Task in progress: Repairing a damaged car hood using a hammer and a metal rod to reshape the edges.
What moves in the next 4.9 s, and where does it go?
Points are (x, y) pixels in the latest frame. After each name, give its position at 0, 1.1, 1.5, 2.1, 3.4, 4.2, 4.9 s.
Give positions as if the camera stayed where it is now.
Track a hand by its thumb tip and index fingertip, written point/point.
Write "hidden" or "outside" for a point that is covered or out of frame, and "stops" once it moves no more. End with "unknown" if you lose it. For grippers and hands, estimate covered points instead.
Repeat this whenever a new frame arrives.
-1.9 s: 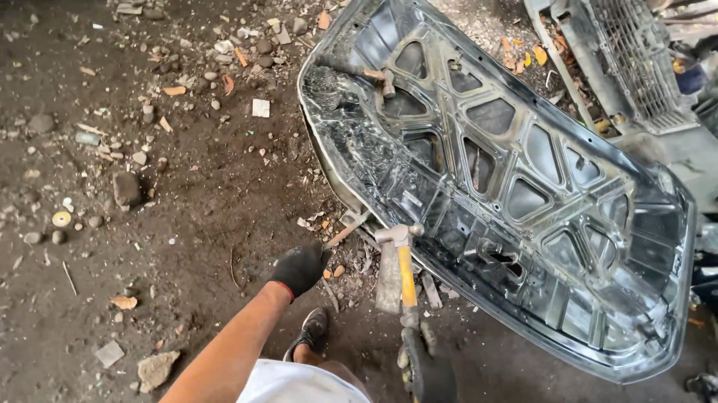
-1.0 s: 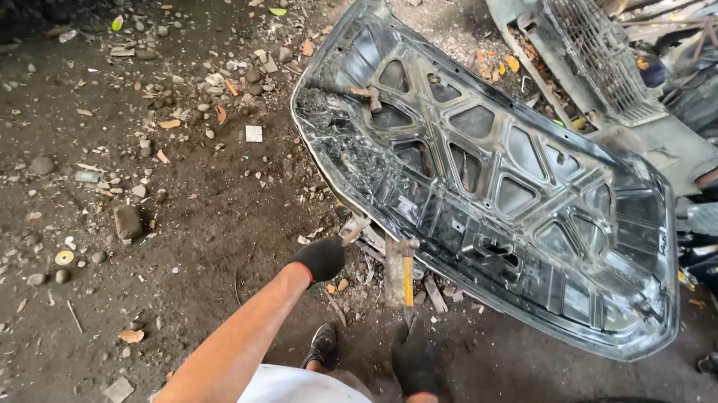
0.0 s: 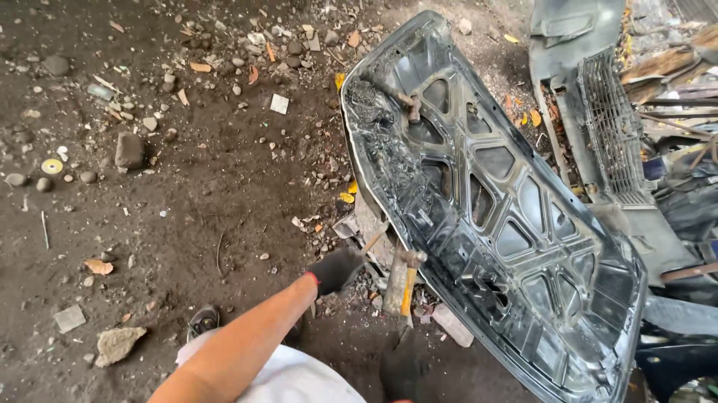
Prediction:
yellow-handled ball-peen hammer: (406, 305) (406, 306) (579, 303) (460, 270) (422, 314) (389, 308) (405, 284)
metal rod: (361, 253) (346, 244) (344, 248) (348, 242) (347, 207) (346, 182) (342, 236)
left hand: (365, 260)/(354, 273) (340, 257)/(333, 256) (340, 257)/(328, 262) (337, 249)/(331, 249) (335, 209)/(332, 209) (343, 184)/(330, 181) (328, 251)/(327, 244)
right hand: (396, 330)/(406, 330) (393, 333)/(393, 332) (513, 330)/(501, 315) (442, 298)/(432, 302) (405, 342)/(402, 342) (369, 322)/(356, 337) (389, 309)/(380, 315)

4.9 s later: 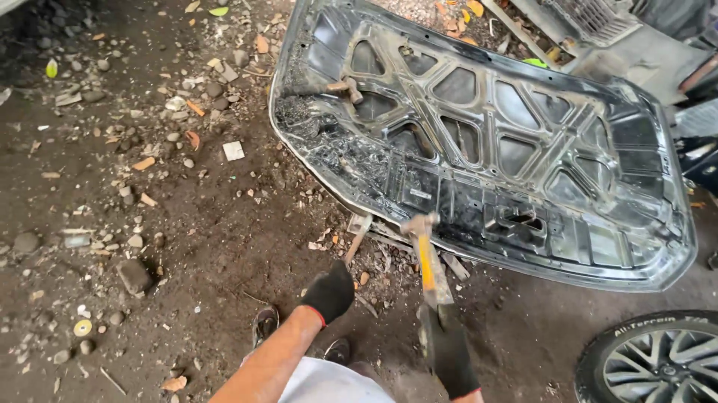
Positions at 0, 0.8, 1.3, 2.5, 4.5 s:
yellow-handled ball-peen hammer: (427, 278) (428, 254) (428, 254) (401, 272) (428, 268)
metal rod: (348, 259) (352, 266) (350, 250) (373, 276) (359, 277)
left hand: (344, 280)/(339, 273) (350, 282)/(344, 273) (342, 282)/(341, 280) (377, 311)/(371, 305) (369, 281)/(370, 291)
right hand: (426, 310)/(422, 318) (429, 297)/(426, 296) (425, 288)/(425, 294) (416, 299)/(420, 299) (430, 292)/(429, 293)

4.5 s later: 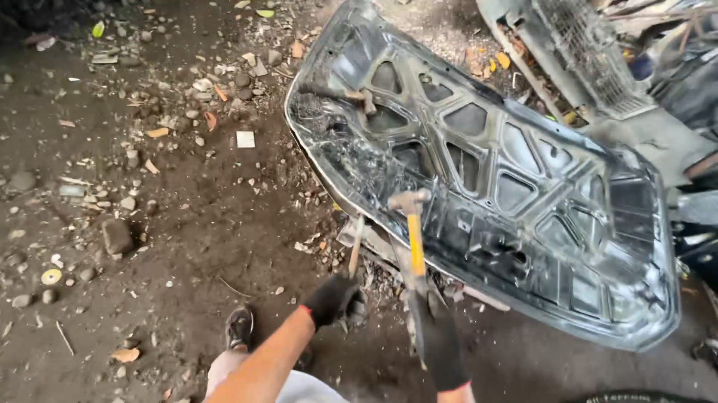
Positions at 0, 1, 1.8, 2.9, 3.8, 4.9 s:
yellow-handled ball-peen hammer: (417, 263) (397, 276) (415, 311) (342, 340) (333, 196) (310, 190)
metal rod: (352, 271) hidden (311, 223) (307, 186) (323, 185) (297, 138)
left hand: (362, 277)/(361, 287) (405, 294)/(406, 300) (303, 236)/(300, 237) (299, 191)/(294, 191) (315, 188)/(311, 186) (315, 166)/(304, 153)
right hand: (416, 287)/(414, 288) (412, 289)/(423, 287) (410, 349)/(405, 352) (316, 359)/(306, 366) (312, 220)/(312, 230) (306, 189)/(300, 184)

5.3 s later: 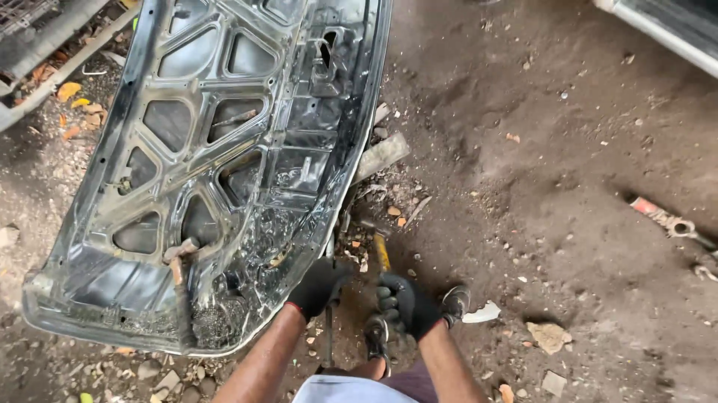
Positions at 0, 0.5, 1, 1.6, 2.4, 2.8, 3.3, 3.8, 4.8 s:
yellow-handled ball-peen hammer: (385, 263) (365, 268) (387, 262) (376, 268) (363, 269) (359, 264) (368, 263) (382, 257) (438, 127)
metal rod: (329, 293) (330, 294) (307, 290) (310, 295) (308, 304) (319, 302) (336, 315) (341, 304) (338, 245)
left hand: (351, 265)/(342, 282) (347, 266)/(341, 281) (314, 275)/(316, 293) (319, 284)/(318, 299) (315, 289)/(311, 304) (327, 295)/(327, 303) (337, 291)/(336, 305) (340, 284)/(342, 297) (357, 246)/(336, 245)
right hand: (383, 271)/(388, 286) (369, 280)/(379, 293) (375, 270)/(379, 281) (370, 279)/(372, 287) (360, 278)/(366, 289) (354, 286)/(362, 294) (361, 273)/(371, 286) (375, 266)/(384, 279) (420, 146)/(418, 145)

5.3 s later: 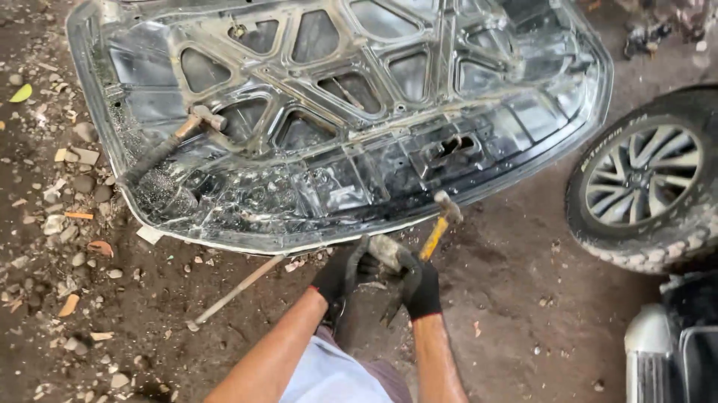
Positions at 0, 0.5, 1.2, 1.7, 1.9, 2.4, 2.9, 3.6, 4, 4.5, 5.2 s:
yellow-handled ball-peen hammer: (430, 247) (455, 263) (454, 343) outside (269, 399) (272, 398) (276, 373) (293, 282) (345, 289) (321, 330) (341, 263)
metal rod: (236, 291) (236, 291) (237, 310) (186, 348) (165, 358) (185, 370) (230, 344) (248, 339) (279, 337) (281, 366) (349, 302)
long weathered wooden plank: (386, 251) (409, 247) (366, 311) stops
left hand: (368, 242)/(375, 257) (406, 250)/(407, 261) (255, 295)/(231, 278) (215, 317)/(197, 328) (191, 324)/(175, 332) (206, 333)/(196, 346) (258, 338)/(258, 337) (290, 321)/(277, 306) (310, 321)/(306, 313) (334, 317)/(335, 328) (370, 279)/(366, 279)
right hand: (406, 254)/(397, 255) (434, 278)/(424, 276) (433, 342)/(427, 347) outside (262, 401)/(254, 398) (262, 395)/(253, 402) (273, 394)/(286, 383) (289, 311)/(310, 300) (343, 303)/(357, 300) (323, 350)/(335, 343) (349, 266)/(350, 249)

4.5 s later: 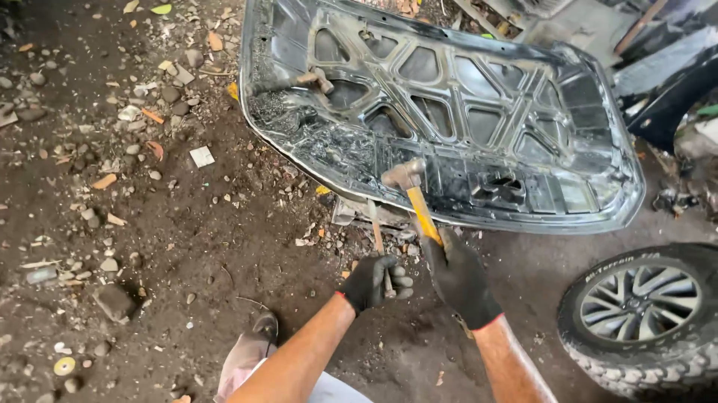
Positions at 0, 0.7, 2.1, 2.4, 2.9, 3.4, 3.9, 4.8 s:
yellow-handled ball-peen hammer: (429, 227) (432, 210) (478, 214) (468, 202) (454, 231) (449, 208) (445, 198) (518, 144)
metal rod: (379, 246) (406, 248) (346, 236) (348, 245) (352, 244) (374, 245) (382, 246) (385, 249)
left hand: (395, 257)/(394, 264) (419, 254)/(414, 254) (353, 237)/(340, 246) (354, 249)/(346, 261) (358, 247)/(353, 259) (384, 262)/(379, 260) (396, 273)/(393, 272) (398, 261)/(396, 267)
right hand: (426, 240)/(432, 242) (439, 213)/(442, 204) (482, 220)/(476, 229) (473, 212)/(467, 220) (450, 236)/(450, 241) (454, 216)/(452, 221) (443, 202)/(442, 200) (494, 169)/(486, 171)

